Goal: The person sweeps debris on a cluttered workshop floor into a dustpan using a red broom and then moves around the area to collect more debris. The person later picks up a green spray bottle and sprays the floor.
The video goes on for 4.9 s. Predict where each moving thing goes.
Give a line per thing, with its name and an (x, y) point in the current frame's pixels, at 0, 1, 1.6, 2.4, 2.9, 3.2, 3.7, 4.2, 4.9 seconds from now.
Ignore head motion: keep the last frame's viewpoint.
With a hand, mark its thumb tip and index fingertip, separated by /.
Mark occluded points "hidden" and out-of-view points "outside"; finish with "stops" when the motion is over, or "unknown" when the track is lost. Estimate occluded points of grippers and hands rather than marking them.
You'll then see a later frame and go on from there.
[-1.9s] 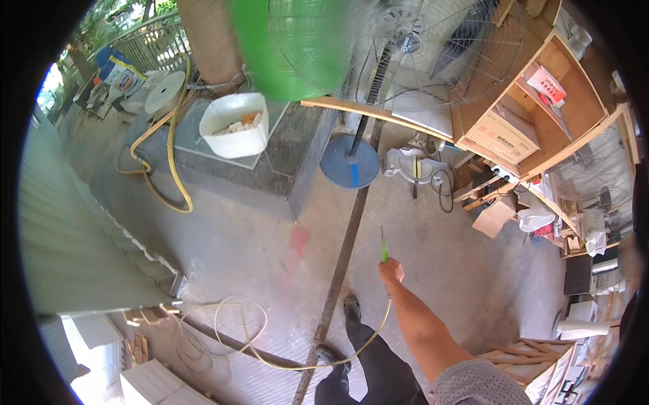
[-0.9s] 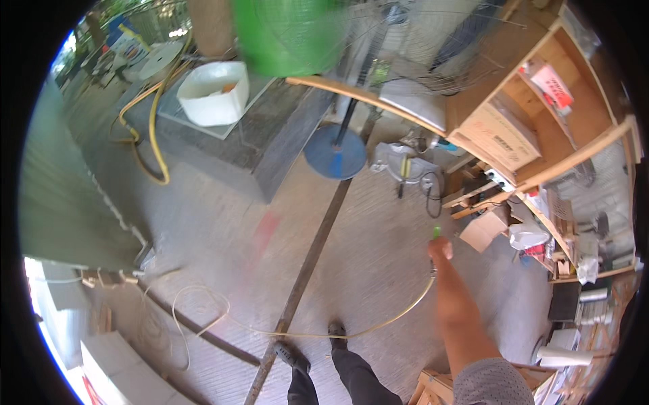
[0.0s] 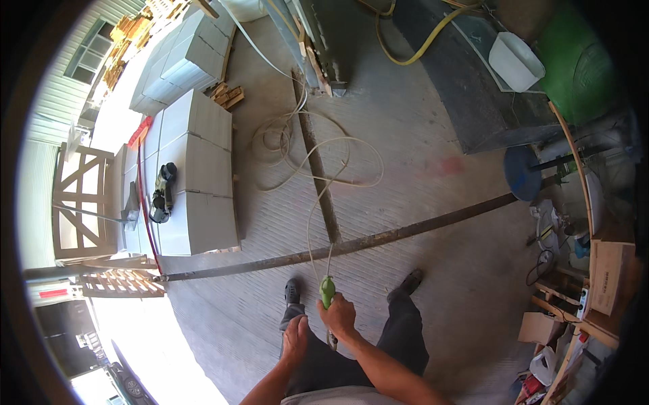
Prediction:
green air blow gun with hose: (328, 291) (202, 286) (254, 273) (267, 250) (307, 248) (291, 233) (305, 201) (276, 289) (353, 272)
left hand: (301, 321)/(302, 319) (188, 333)/(190, 333) (184, 326)/(183, 322) (193, 322)/(190, 320) (201, 328)/(198, 327) (201, 320)/(200, 318) (212, 281)/(210, 269) (205, 261)/(205, 248) (210, 276)/(210, 262)
right hand: (319, 301)/(334, 300) (196, 291)/(203, 298) (247, 277)/(251, 282) (259, 256)/(266, 260) (296, 249)/(303, 254) (282, 240)/(290, 243) (296, 209)/(304, 214) (267, 291)/(267, 294) (341, 279)/(342, 278)

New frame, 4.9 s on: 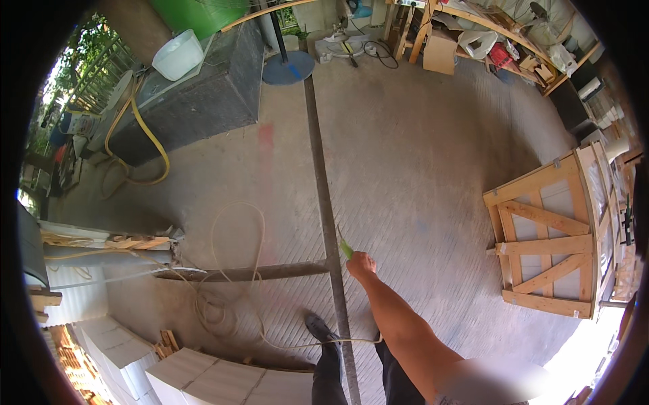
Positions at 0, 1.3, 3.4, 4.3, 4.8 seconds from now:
green air blow gun with hose: (347, 250) (320, 115) (332, 52) (383, 48) (403, 110)
left hand: outside (331, 205)/(309, 220) (369, 136)/(357, 161) (338, 129)/(318, 145) (332, 109)/(311, 117)
right hand: (353, 264)/(355, 263) (328, 117)/(331, 119) (333, 55)/(337, 56) (378, 53)/(381, 56) (401, 113)/(402, 119)

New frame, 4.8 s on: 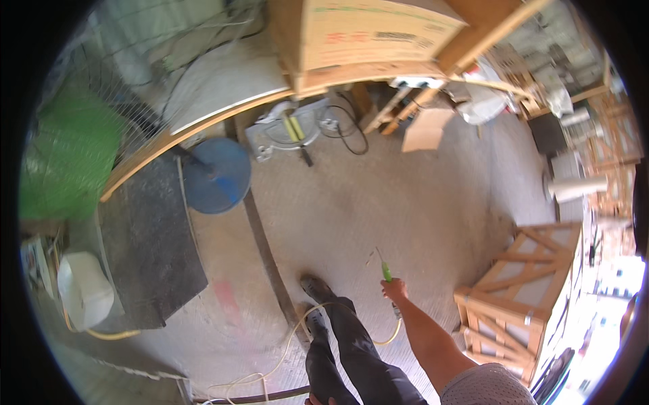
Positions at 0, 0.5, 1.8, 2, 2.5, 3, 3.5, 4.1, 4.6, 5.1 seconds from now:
green air blow gun with hose: (386, 273) (421, 376) (364, 319) (360, 302) (425, 249) (445, 213) (487, 243) (476, 275) (455, 262) (503, 237)
left hand: (335, 401)/(312, 397) outside/(294, 401) outside outside/(330, 399) (357, 395)/(338, 388) (392, 381)/(371, 379) (439, 344)/(421, 338) (451, 286)/(436, 269) (456, 278)/(441, 262) (494, 272)/(483, 263)
right hand: (384, 281)/(386, 287) (415, 384)/(412, 387) (364, 327)/(364, 327) (360, 309)/(360, 309) (422, 257)/(422, 259) (444, 221)/(442, 223) (484, 248)/(482, 254) (474, 277)/(470, 281) (451, 267)/(451, 270) (501, 238)/(498, 244)

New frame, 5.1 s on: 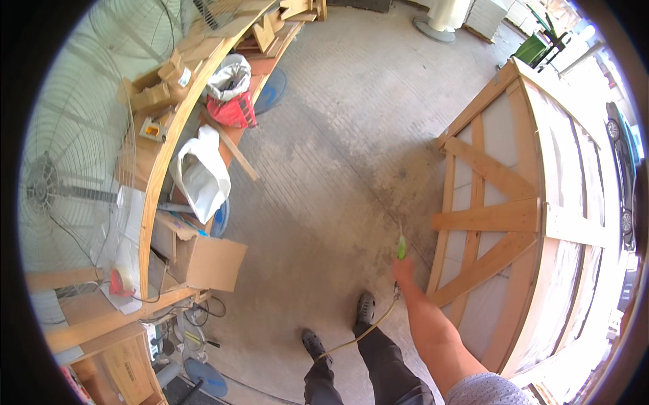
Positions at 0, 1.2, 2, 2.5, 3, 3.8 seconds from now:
green air blow gun with hose: (402, 248) (323, 138) (376, 49) (440, 100) (447, 80) (479, 93)
left hand: outside/(310, 404) (364, 268)/(338, 266) (391, 147)/(362, 146) (353, 125)/(328, 126) (338, 110)/(315, 117) (346, 80)/(331, 90)
right hand: (395, 260)/(399, 264) (328, 141)/(330, 146) (376, 54)/(379, 59) (436, 102)/(437, 108) (445, 82)/(446, 89) (472, 91)/(470, 96)

